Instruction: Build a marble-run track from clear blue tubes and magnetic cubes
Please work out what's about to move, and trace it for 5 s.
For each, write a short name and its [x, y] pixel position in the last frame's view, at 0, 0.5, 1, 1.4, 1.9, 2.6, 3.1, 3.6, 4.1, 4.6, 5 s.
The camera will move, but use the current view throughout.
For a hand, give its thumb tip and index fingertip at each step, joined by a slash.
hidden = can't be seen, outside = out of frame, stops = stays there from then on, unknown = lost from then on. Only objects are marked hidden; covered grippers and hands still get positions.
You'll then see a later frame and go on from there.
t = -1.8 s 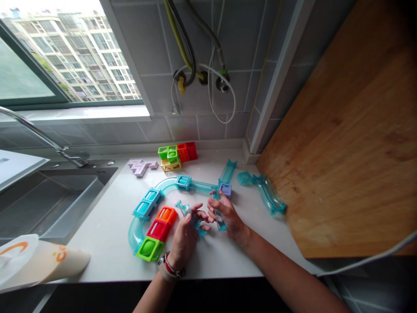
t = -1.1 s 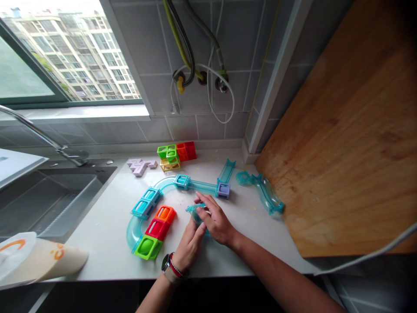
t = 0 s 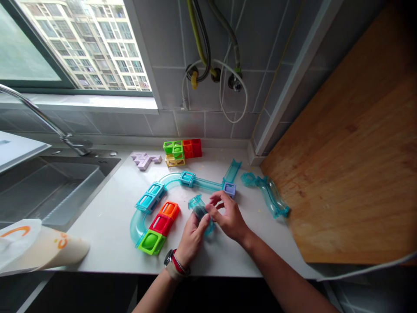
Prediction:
clear blue curved tube piece: [201, 213] [197, 201] [190, 203] [193, 205] [199, 210] [204, 211] [194, 199] [192, 200] [192, 200] [191, 199] [194, 196]
track of blue tubes and colored cubes: [150, 197] [150, 197] [150, 198] [151, 196] [155, 195] [172, 185] stops
left hand: [209, 218]/[211, 211] [189, 241]/[188, 220] [174, 218]/[170, 202] [154, 204]/[143, 191] [167, 189]/[165, 178] [188, 204]/[186, 185] [189, 210]/[189, 192] [191, 208]/[188, 190] [193, 208]/[187, 191] [192, 207]/[187, 187] [190, 207]/[185, 185]
right hand: [205, 209]/[208, 200] [191, 198]/[188, 192] [191, 211]/[185, 200] [194, 216]/[190, 197] [206, 218]/[206, 207] [213, 216]/[213, 207] [202, 199]/[202, 195] [201, 196]/[197, 194] unknown

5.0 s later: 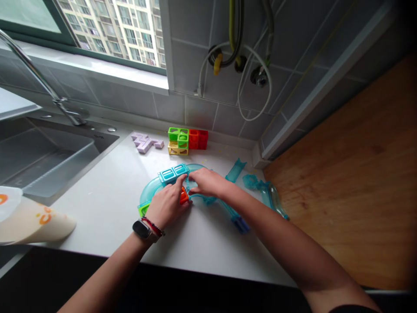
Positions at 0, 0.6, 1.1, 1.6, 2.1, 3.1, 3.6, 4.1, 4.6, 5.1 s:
green magnetic cube: [183, 138] [183, 138] [183, 138] [183, 138] [183, 138] [181, 141] [184, 144] [222, 196] [214, 236] [222, 232]
left hand: [188, 200]/[186, 176] [189, 198]/[186, 175] [189, 198]/[188, 176] [191, 199]/[188, 179] [191, 199]/[189, 181] [167, 158]/[171, 149] [178, 151]/[182, 135] [201, 157]/[204, 149] [211, 251]/[219, 212] [204, 226]/[216, 205]
right hand: [191, 192]/[191, 183] [192, 199]/[188, 189] [192, 198]/[190, 192] [204, 198]/[201, 189] unknown

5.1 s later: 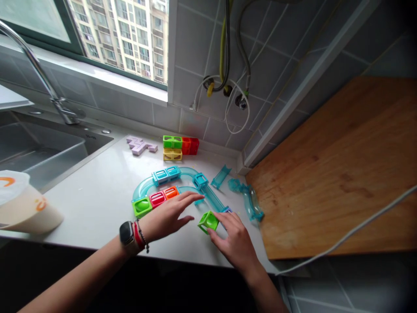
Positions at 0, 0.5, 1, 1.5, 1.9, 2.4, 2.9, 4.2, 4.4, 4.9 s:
clear blue curved tube piece: [188, 190] [197, 198] [198, 197] [197, 193] [197, 194] [197, 195] [197, 193] [177, 189] stops
track of blue tubes and colored cubes: [166, 175] [166, 175] [166, 175] [166, 175] [166, 175] [166, 175] [166, 175] [143, 182] stops
green magnetic cube: [208, 223] [204, 210] [204, 205] [203, 203] [203, 204] [195, 194] stops
left hand: [193, 217]/[205, 198] [193, 199]/[203, 196] [193, 198]/[202, 196] [193, 198]/[202, 194] [193, 198]/[204, 193] [194, 198]/[203, 192] [194, 198]/[203, 191] [144, 188]/[141, 181] [147, 183]/[144, 174] [170, 135]/[168, 129]
right hand: [212, 230]/[211, 214] [202, 216]/[206, 209] [200, 211]/[206, 203] [200, 210]/[202, 201] [211, 208]/[209, 195] [211, 207]/[206, 198] [210, 210]/[206, 196] [219, 201]/[218, 189] [224, 203]/[227, 192] [230, 201]/[229, 199]

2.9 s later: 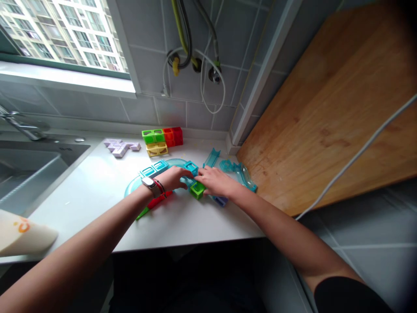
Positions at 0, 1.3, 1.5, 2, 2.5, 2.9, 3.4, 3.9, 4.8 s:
clear blue curved tube piece: [189, 182] [169, 182] stops
track of blue tubes and colored cubes: [154, 170] [131, 183] stops
green magnetic cube: [158, 136] [158, 136] [158, 136] [158, 136] [158, 136] [158, 135] [154, 137] [153, 138] [130, 116]
green magnetic cube: [148, 136] [148, 136] [148, 136] [148, 136] [151, 135] [153, 136] hidden hidden [131, 127]
left hand: [187, 186]/[194, 178] [132, 188]/[129, 182] [133, 182]/[129, 174] [146, 129]/[142, 123] [150, 141]/[152, 130] [160, 142]/[158, 129] [154, 140]/[155, 132] [154, 145]/[156, 134] [133, 113]/[127, 108]
right hand: [204, 194]/[197, 182] [211, 184]/[209, 173] [217, 185]/[218, 174] [222, 181]/[222, 180] [224, 189]/[217, 183] [224, 189]/[217, 185] [224, 185]/[223, 178] [227, 183]/[225, 177] [227, 182]/[225, 177]

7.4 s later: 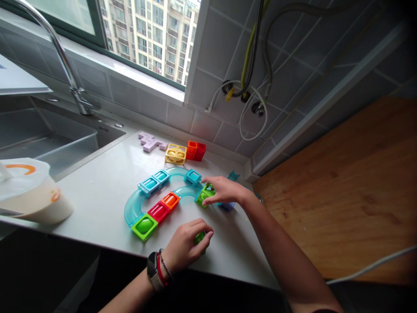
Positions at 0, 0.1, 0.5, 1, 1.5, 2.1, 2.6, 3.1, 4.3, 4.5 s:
green magnetic cube: [200, 240] [200, 240] [201, 237] [200, 231] [195, 228] [210, 228] [208, 230] [198, 223] [207, 216] [207, 216]
clear blue straight tube piece: [233, 177] [233, 177] [233, 177] [233, 177] [233, 177] [233, 177] [231, 182] [237, 175] [247, 228] [248, 236]
left hand: [212, 236]/[214, 239] [212, 235]/[213, 239] [212, 233]/[212, 238] [208, 222]/[208, 212] [188, 208]/[199, 207] [209, 226]/[215, 219] [214, 235]/[217, 224] [204, 225]/[207, 222] [229, 240]/[233, 222] [247, 245]/[243, 221]
right hand: [203, 205]/[200, 186] [207, 207]/[201, 185] [206, 201]/[207, 182] [206, 201]/[209, 181] [221, 222]/[221, 209] [218, 236]/[222, 219] [231, 183]/[234, 189] [239, 178]/[237, 183] [252, 231]/[241, 232] [251, 236]/[241, 237]

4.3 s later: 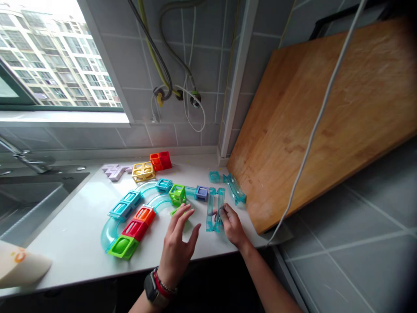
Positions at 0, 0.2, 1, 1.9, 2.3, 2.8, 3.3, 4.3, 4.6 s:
clear blue straight tube piece: [215, 210] [212, 216] [192, 228] [196, 221] [193, 223] [195, 226] [194, 223] [207, 221] [205, 205]
clear blue straight tube half: [220, 210] [217, 215] [216, 216] [201, 223] hidden hidden hidden hidden hidden
left hand: [198, 226]/[195, 210] [213, 223]/[209, 205] [192, 209]/[195, 210] [199, 215]/[198, 202] [197, 225]/[197, 206] [198, 230]/[199, 209] [199, 231]/[200, 212] [198, 221]/[204, 207] [167, 207]/[170, 196]
right hand: [221, 210]/[215, 215] [218, 215]/[213, 219] [219, 211]/[217, 213] [202, 228]/[201, 206] [196, 233]/[196, 210] [194, 240]/[194, 218] [193, 235]/[191, 223] [211, 234]/[211, 216] [210, 217]/[208, 202]

